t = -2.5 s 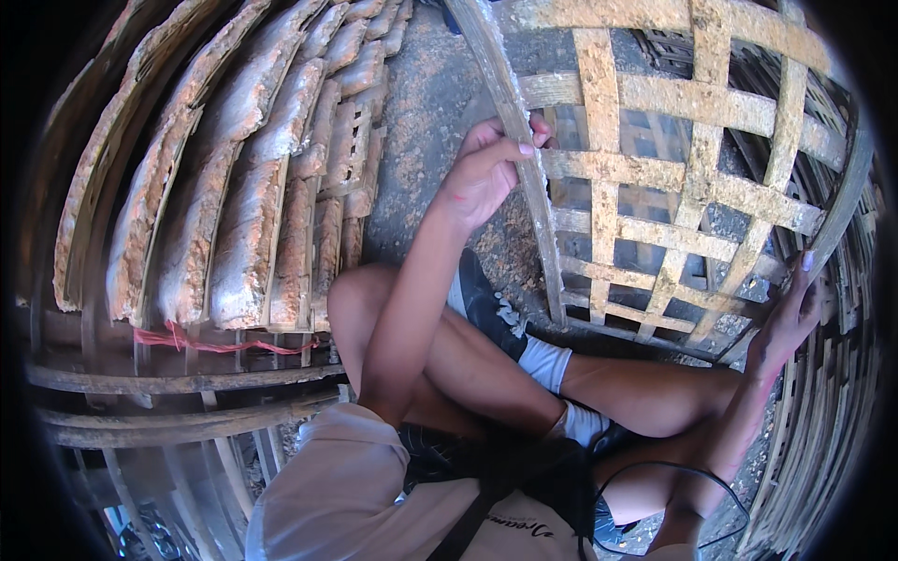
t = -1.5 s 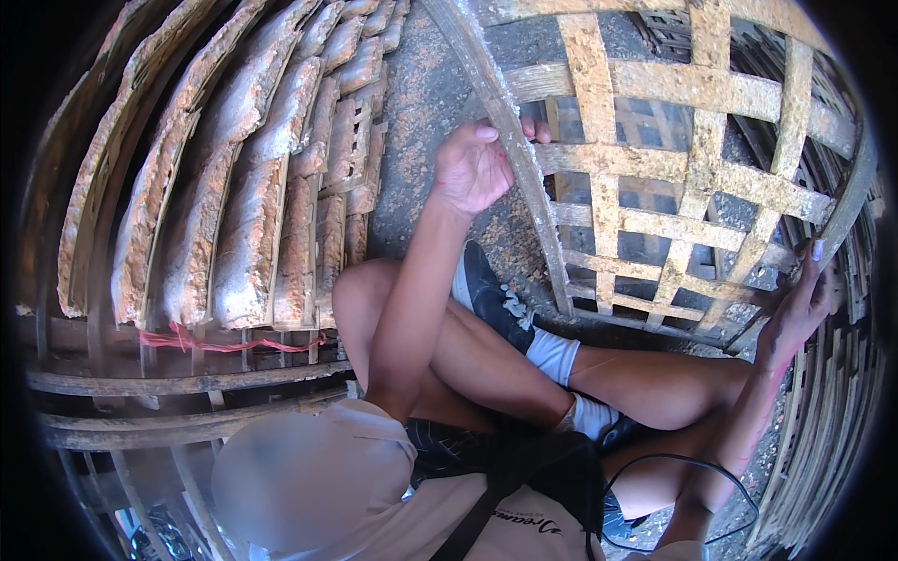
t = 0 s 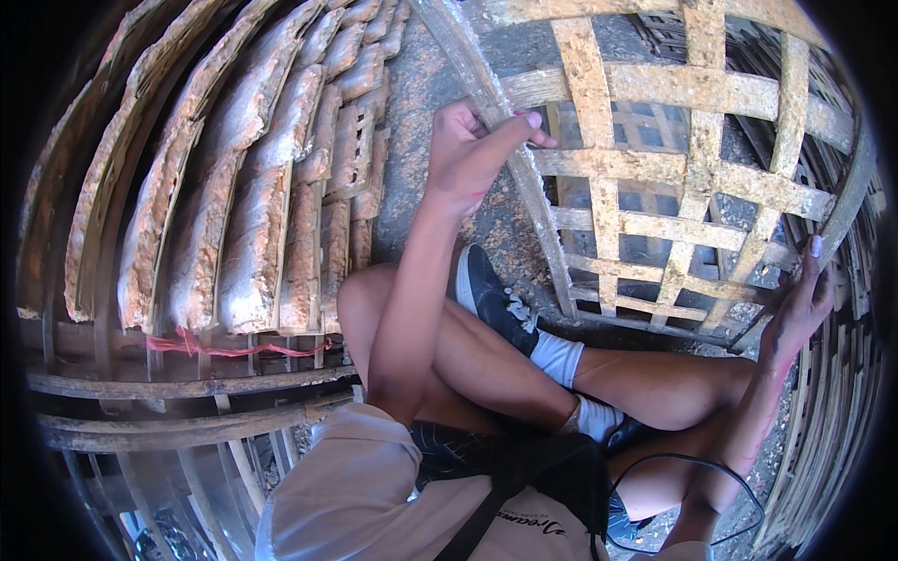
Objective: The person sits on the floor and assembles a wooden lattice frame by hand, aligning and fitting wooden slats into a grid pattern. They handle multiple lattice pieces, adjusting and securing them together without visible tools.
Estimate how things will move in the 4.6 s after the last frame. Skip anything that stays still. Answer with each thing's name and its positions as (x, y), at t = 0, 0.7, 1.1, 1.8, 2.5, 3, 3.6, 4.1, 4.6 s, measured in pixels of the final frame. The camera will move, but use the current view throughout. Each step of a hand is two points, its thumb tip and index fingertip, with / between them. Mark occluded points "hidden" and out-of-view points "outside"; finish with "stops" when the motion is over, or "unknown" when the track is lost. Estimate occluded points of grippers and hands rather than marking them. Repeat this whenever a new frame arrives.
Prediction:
left hand: (536, 121)/(538, 114) (527, 121)/(527, 113) (527, 113)/(521, 93) (497, 100)/(468, 67) (437, 69)/(431, 106) (453, 84)/(452, 92) (393, 72)/(423, 39) (448, 66)/(494, 75) (550, 140)/(548, 137)
right hand: (812, 244)/(802, 237) (805, 243)/(796, 242) (803, 240)/(799, 239) (805, 249)/(808, 238) (811, 246)/(810, 241) (810, 246)/(809, 241) (812, 246)/(810, 238) (800, 235)/(796, 232) (800, 254)/(798, 218)

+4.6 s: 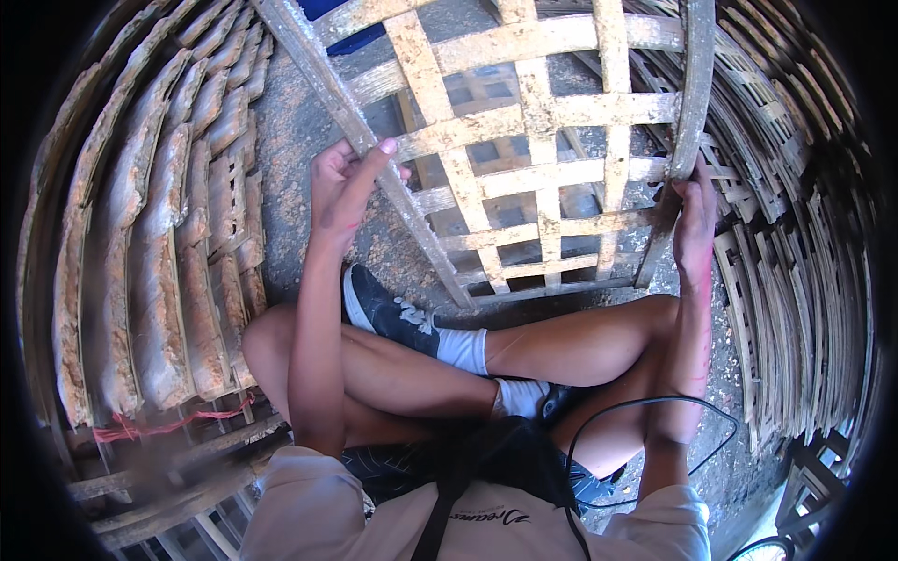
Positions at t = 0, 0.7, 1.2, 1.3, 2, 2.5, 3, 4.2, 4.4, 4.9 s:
woven bamboo lattice panel with wooden frame: (530, 126) (567, 151) (567, 150) (566, 151) (589, 153) (583, 156) (596, 158) stops
left hand: (392, 145)/(393, 142) (434, 200)/(425, 195) (435, 207)/(426, 206) (437, 209)/(428, 206) (467, 250)/(454, 235) (461, 240)/(449, 225) (472, 245)/(459, 230) (443, 233)/(438, 224) (458, 241)/(450, 230) (447, 236)/(439, 232)
right hand: (683, 181)/(673, 148) (667, 166)/(706, 157) (677, 165)/(712, 142) (675, 165)/(708, 139) (679, 167)/(700, 160) (676, 169)/(704, 152) (688, 166)/(699, 169) (691, 161)/(712, 141) (691, 156)/(712, 141) (732, 162)/(726, 149)

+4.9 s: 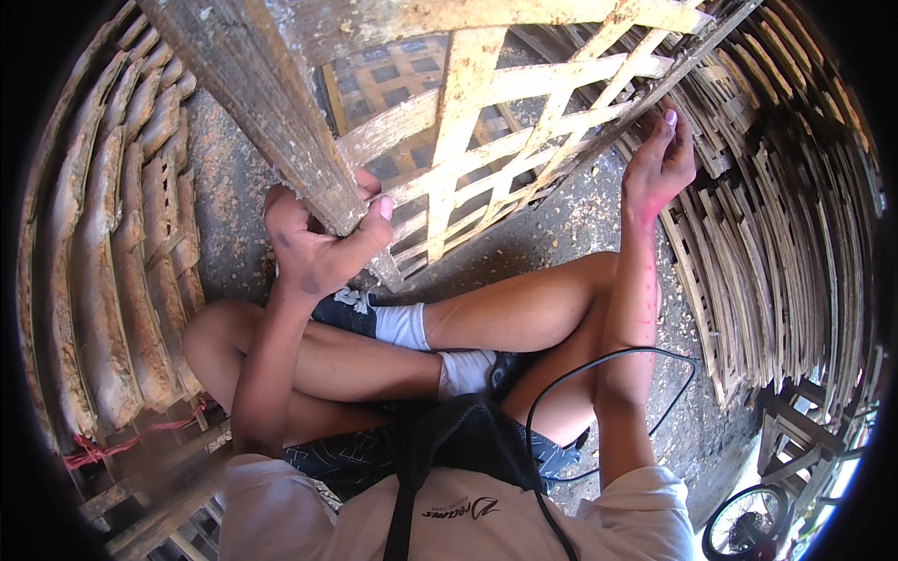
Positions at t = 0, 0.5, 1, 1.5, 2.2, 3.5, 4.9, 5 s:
woven bamboo lattice panel with wooden frame: (512, 112) (530, 121) (526, 117) (532, 115) (540, 120) (523, 115) (490, 104) (487, 103)
left hand: (368, 204)/(358, 200) (389, 226)/(379, 211) (376, 221)/(362, 208) (384, 220)/(370, 207) (403, 234)/(387, 213) (384, 215)/(376, 216) (372, 178)/(365, 184) (371, 176)/(366, 183)
right hand: (667, 112)/(660, 101) (643, 93)/(651, 116) (646, 103)/(653, 117) (643, 106)/(651, 111) (659, 101)/(666, 103) (638, 121)/(659, 92) (667, 114)/(666, 110) (628, 121)/(641, 98)

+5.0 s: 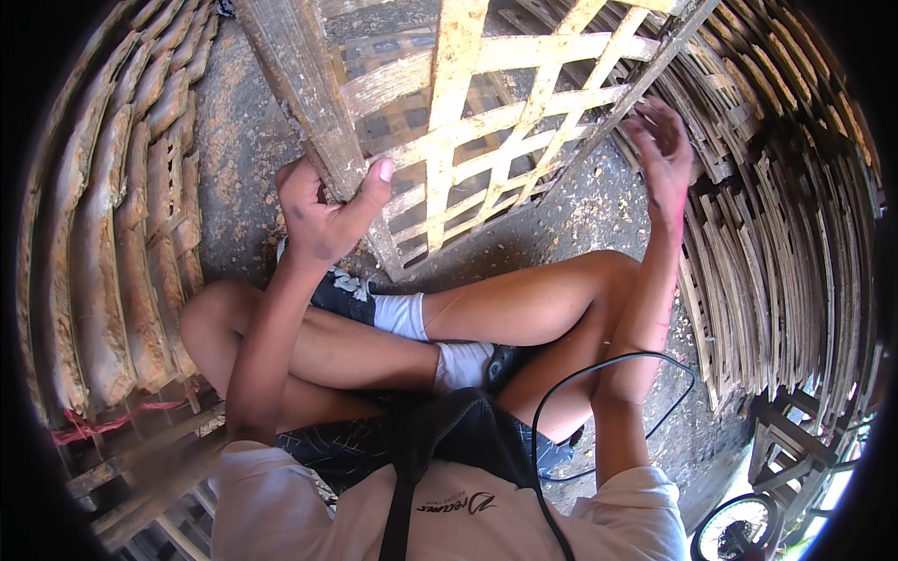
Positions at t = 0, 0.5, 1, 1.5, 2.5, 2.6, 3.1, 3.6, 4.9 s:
woven bamboo lattice panel with wooden frame: (498, 95) (514, 105) (528, 114) (524, 108) (506, 115) (501, 114) (523, 109) (518, 102) (514, 103)
left hand: (380, 160)/(375, 166) (387, 172)/(376, 176) (396, 186)/(377, 195) (393, 182)/(380, 177) (397, 185)/(379, 171) (396, 182)/(377, 170) (402, 183)/(380, 168) (398, 179)/(382, 155) (397, 177)/(377, 160)
right hand: (633, 122)/(646, 101) (605, 116)/(621, 118) (611, 130)/(629, 134) (602, 127)/(630, 132) (627, 188)/(627, 194) (625, 187)/(633, 180) (596, 146)/(620, 138) (612, 132)/(617, 128) (603, 122)/(622, 125)

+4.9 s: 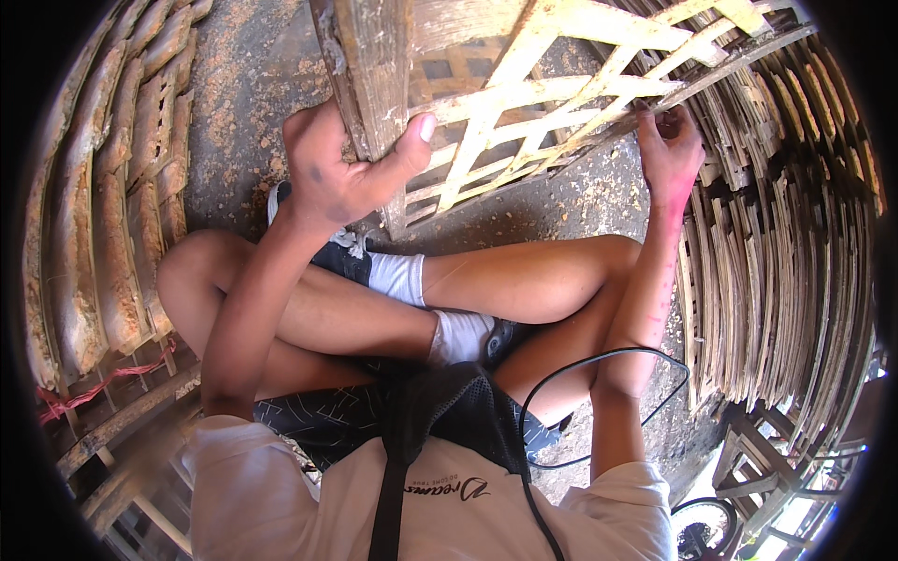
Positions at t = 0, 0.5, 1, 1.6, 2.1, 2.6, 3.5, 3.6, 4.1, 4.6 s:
right hand: (640, 107)/(656, 114) (661, 105)/(677, 109) (644, 95)/(677, 94) (652, 92)/(681, 101) (656, 97)/(683, 103) (657, 97)/(686, 96) (652, 98)/(683, 98) (653, 95)/(684, 97) (653, 90)/(679, 91) (640, 95)/(669, 89)

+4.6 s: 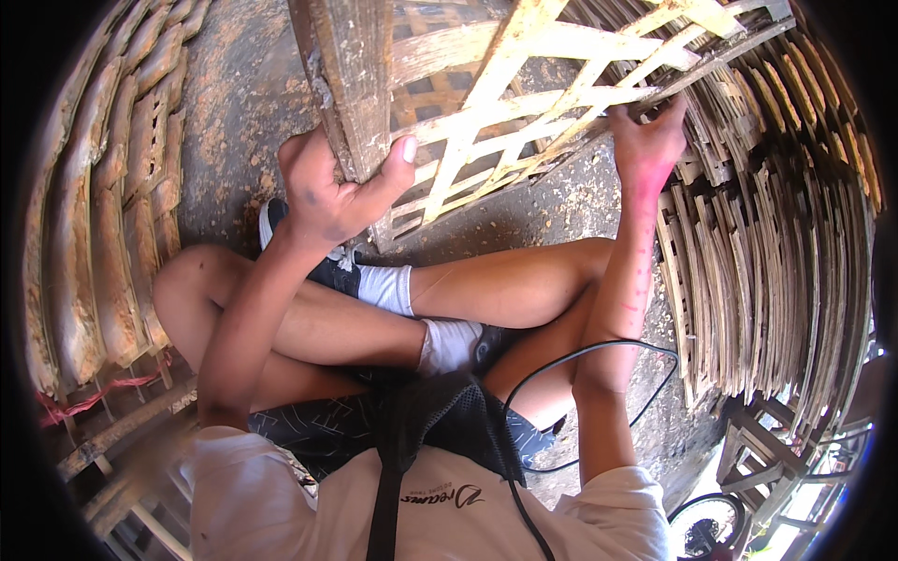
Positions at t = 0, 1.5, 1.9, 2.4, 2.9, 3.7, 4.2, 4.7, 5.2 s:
woven bamboo lattice panel with wooden frame: (540, 79) (549, 77) (534, 74) (552, 81) (559, 76) (560, 77) (570, 84) (570, 87) (578, 62)
right hand: (623, 101)/(653, 93) (628, 101)/(647, 112) (630, 100)/(645, 97) (637, 114)/(640, 103) (649, 111)/(659, 99) (652, 107)/(668, 97) (694, 117)/(685, 105) (697, 115)/(679, 111) (693, 95)/(687, 94)

